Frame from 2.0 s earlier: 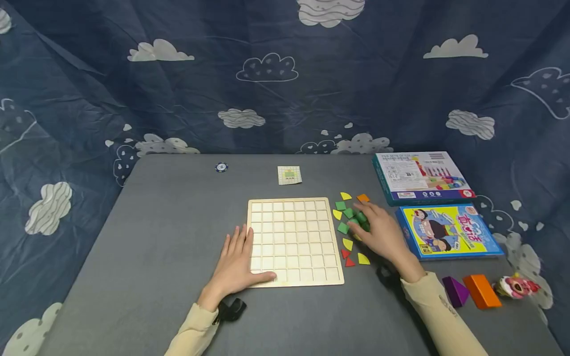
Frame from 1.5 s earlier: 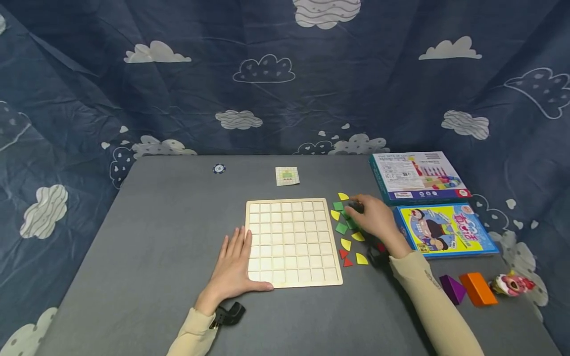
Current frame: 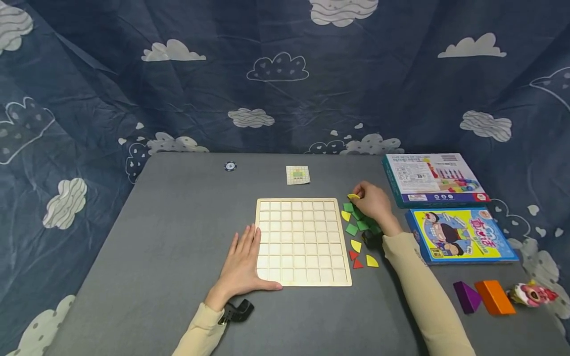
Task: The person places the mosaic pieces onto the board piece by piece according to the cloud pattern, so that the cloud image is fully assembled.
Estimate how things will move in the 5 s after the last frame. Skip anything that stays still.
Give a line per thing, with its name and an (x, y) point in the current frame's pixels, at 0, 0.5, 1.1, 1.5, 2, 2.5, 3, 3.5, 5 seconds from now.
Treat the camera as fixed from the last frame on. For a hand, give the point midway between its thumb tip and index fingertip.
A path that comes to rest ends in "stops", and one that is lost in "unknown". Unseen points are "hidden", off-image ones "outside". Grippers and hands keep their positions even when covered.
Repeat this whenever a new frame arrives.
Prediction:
yellow quarter-circle tile: (354, 197) (327, 197) (293, 213) (289, 215) stops
right hand: (361, 196) (333, 198) (302, 213) (298, 213) (296, 213) (296, 213) (296, 214) (297, 214) (380, 199)

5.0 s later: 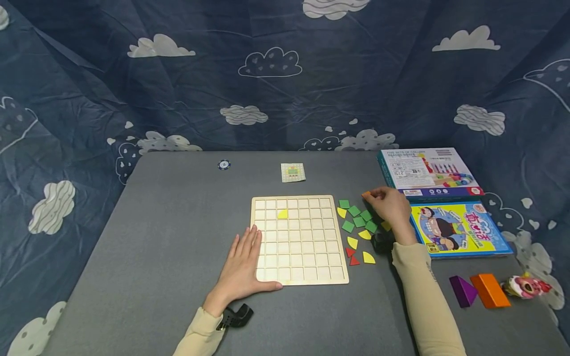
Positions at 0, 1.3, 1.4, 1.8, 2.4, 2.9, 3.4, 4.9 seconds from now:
orange square tile: (367, 196) (365, 199) (365, 199) (365, 200) (344, 199) (312, 206) (297, 210) (294, 213)
right hand: (376, 196) (373, 199) (373, 200) (373, 200) (350, 201) (321, 206) (306, 210) (303, 211)

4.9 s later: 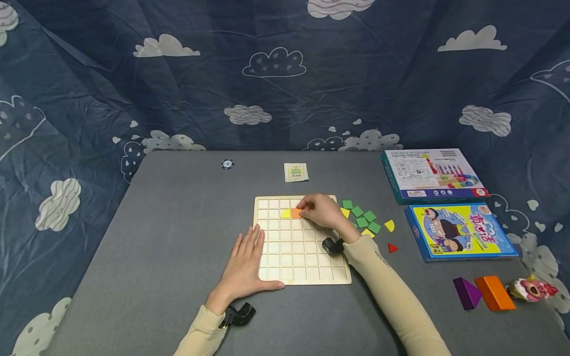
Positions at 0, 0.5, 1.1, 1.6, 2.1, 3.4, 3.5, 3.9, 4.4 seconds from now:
yellow quarter-circle tile: (390, 225) (390, 225) (390, 225) (390, 225) hidden (390, 223) (389, 222) (389, 222) (379, 215)
right hand: (306, 211) (306, 211) (308, 211) (339, 213) (379, 211) (395, 222) (394, 221) (393, 221) (386, 215)

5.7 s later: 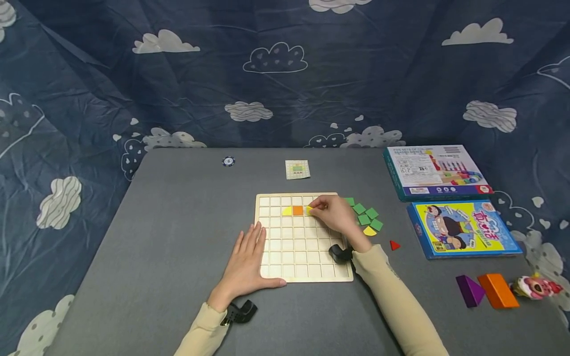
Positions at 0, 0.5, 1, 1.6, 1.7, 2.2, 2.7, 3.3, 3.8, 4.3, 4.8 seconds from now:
right hand: (317, 209) (316, 207) (317, 209) (320, 211) (321, 211) (347, 202) (357, 208) (356, 210) (357, 211) (356, 211) (354, 207)

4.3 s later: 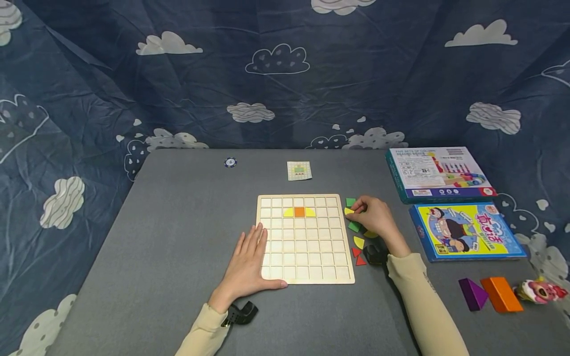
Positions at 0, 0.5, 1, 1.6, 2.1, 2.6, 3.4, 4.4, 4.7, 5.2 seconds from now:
yellow quarter-circle tile: (349, 211) (351, 208) (325, 215) (291, 220) (279, 224) stops
right hand: (358, 213) (356, 209) (332, 213) (301, 219) (290, 222) (287, 220) (287, 220) (302, 212) (322, 202) (352, 197)

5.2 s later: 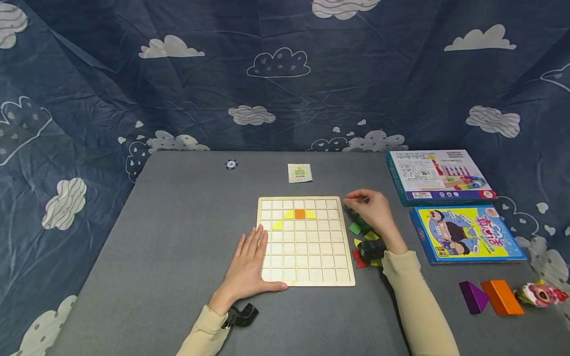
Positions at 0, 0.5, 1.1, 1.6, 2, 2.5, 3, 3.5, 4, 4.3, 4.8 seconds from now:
green square tile: (351, 205) (351, 205) (351, 205) (352, 205) (352, 205) (344, 207) (313, 219) (293, 224) stops
right hand: (353, 199) (361, 202) (359, 204) (360, 205) (359, 205) (352, 207) (322, 219) (304, 223) (299, 222) stops

